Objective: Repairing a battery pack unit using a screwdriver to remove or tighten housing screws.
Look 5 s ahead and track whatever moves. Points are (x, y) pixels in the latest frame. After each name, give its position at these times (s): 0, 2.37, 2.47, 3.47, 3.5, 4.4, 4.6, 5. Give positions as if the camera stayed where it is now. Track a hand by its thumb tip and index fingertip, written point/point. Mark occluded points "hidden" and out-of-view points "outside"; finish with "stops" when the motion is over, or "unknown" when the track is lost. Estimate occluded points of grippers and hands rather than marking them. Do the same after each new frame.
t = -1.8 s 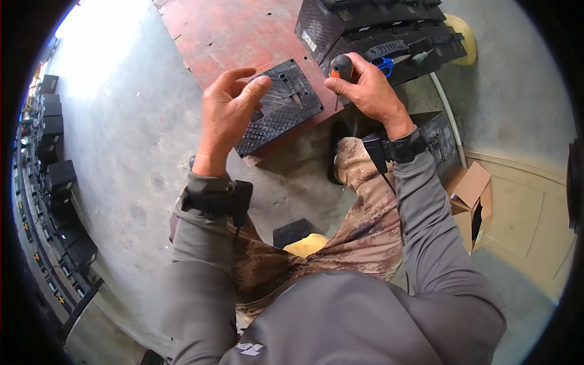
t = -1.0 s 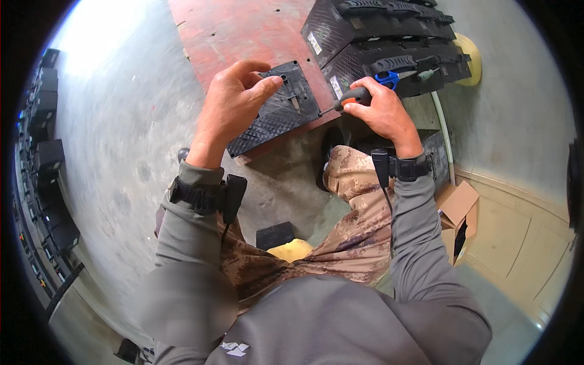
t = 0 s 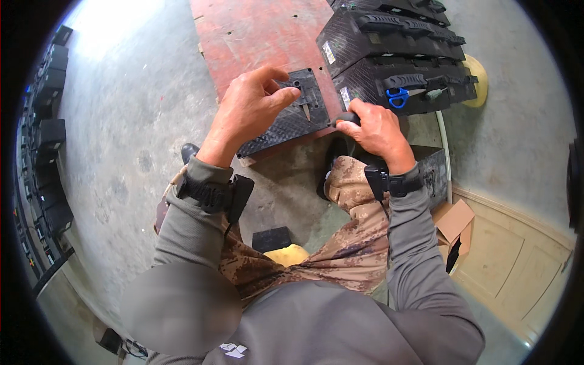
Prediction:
right hand: (343, 124)/(355, 115) (345, 122)/(347, 108) (348, 121)/(354, 110) (348, 119)/(352, 107) (349, 118)/(355, 108) (350, 119)/(354, 108) (346, 122)/(350, 103) (351, 121)/(355, 109)

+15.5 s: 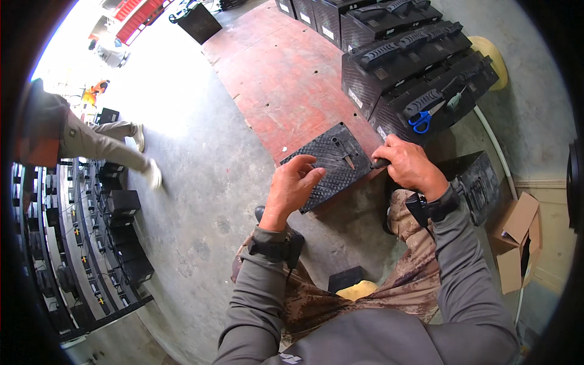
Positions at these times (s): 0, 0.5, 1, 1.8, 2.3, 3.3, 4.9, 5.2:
left hand: (319, 170)/(312, 161) (324, 178)/(315, 168) (327, 214)/(323, 197) (332, 216)/(328, 199) (332, 217)/(328, 200) (333, 216)/(329, 198) (338, 217)/(335, 199) (338, 217)/(335, 199)

